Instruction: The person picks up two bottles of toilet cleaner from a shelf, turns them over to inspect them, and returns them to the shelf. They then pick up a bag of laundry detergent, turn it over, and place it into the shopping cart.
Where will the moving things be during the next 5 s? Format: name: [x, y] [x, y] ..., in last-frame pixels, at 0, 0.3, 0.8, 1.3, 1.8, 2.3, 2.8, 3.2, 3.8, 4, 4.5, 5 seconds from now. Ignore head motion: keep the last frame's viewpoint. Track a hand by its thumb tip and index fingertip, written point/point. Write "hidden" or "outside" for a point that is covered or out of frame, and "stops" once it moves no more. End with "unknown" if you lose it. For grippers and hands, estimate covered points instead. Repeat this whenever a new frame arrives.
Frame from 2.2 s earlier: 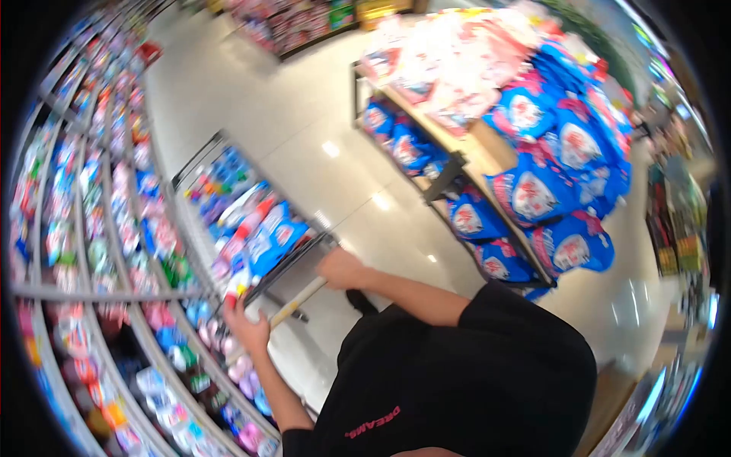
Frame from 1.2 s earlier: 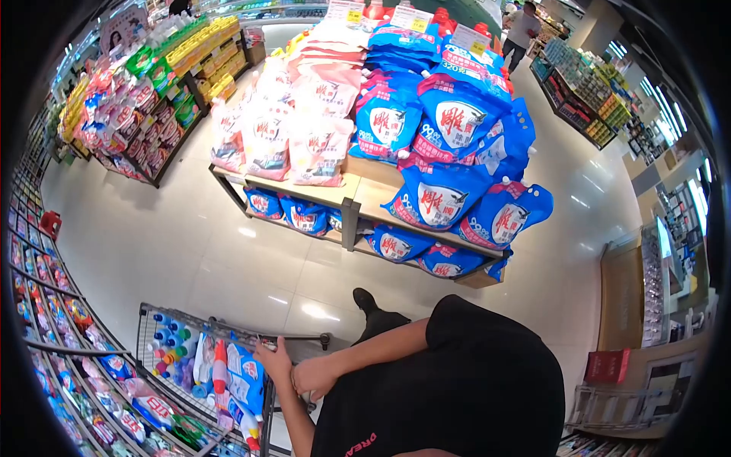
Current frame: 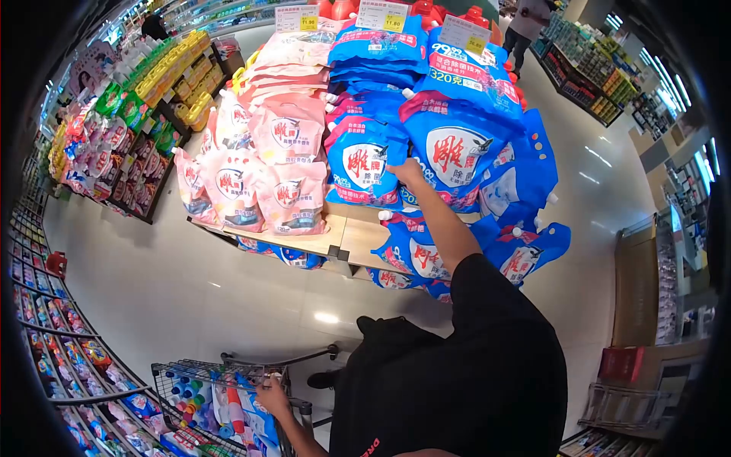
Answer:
blue laundry detergent bag: [365, 163] [364, 166] [363, 170] [360, 157] [303, 210] [263, 326] [266, 315] [275, 314] [290, 315] [296, 318] [303, 326] [312, 331]
wire shopping cart: [223, 406] [221, 407] [219, 408] [222, 409] [226, 421] stops
left hand: [272, 377]/[260, 385] [271, 373]/[263, 380] [268, 372]/[263, 381] [270, 372]/[256, 377] [283, 340]/[278, 336] [302, 359]/[285, 345] [286, 355]/[280, 345] [287, 350]/[284, 341] [286, 346]/[293, 346] [285, 344]/[293, 347] [285, 344]/[295, 352] [289, 347]/[298, 352]
right hand: [384, 166]/[398, 167] [389, 168]/[402, 170] [388, 170]/[400, 176] [394, 162]/[403, 173] [349, 198]/[352, 189] [279, 298]/[302, 296] [282, 294]/[289, 290] [301, 327]/[292, 303] [305, 313]/[315, 308] [306, 308]/[323, 308] [307, 317]/[319, 323] [314, 324]/[323, 325]

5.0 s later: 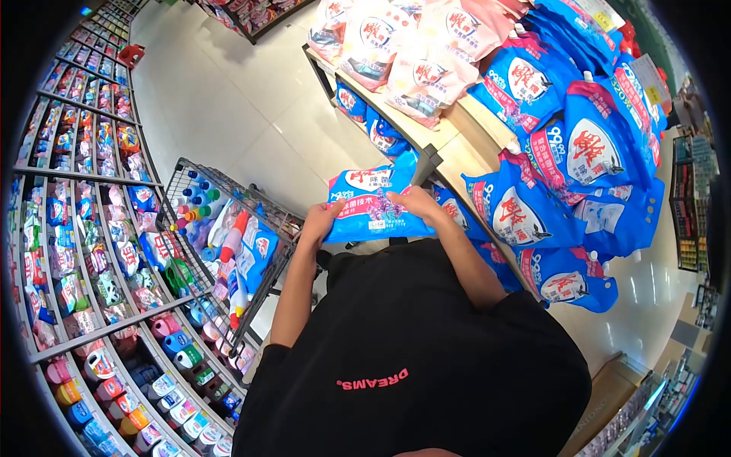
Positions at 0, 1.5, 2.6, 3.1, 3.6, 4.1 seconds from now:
blue laundry detergent bag: [376, 200] [334, 174] [355, 182] [355, 177] [355, 177] [361, 182]
left hand: [344, 199]/[346, 211] [309, 189]/[324, 183] [331, 194]/[327, 186] [319, 190]/[327, 185] [328, 192]/[331, 190] [321, 185]/[330, 189]
right hand: [385, 193]/[389, 202] [369, 207]/[379, 185] [375, 195]/[377, 170] [372, 165]/[373, 159] [373, 170]/[370, 162] [378, 183]/[375, 171]

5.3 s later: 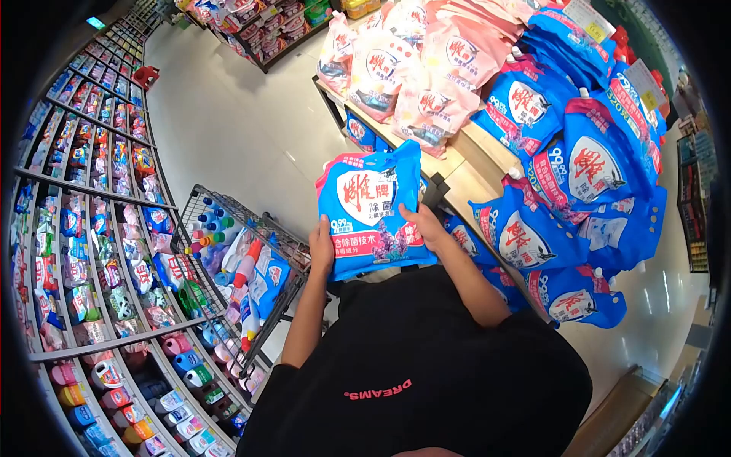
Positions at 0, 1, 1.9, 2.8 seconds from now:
blue laundry detergent bag: [372, 210] [421, 168] [493, 170] [487, 180]
right hand: [398, 206]/[393, 202] [448, 163]/[428, 161] [453, 173]/[443, 151] [446, 181]/[434, 162]

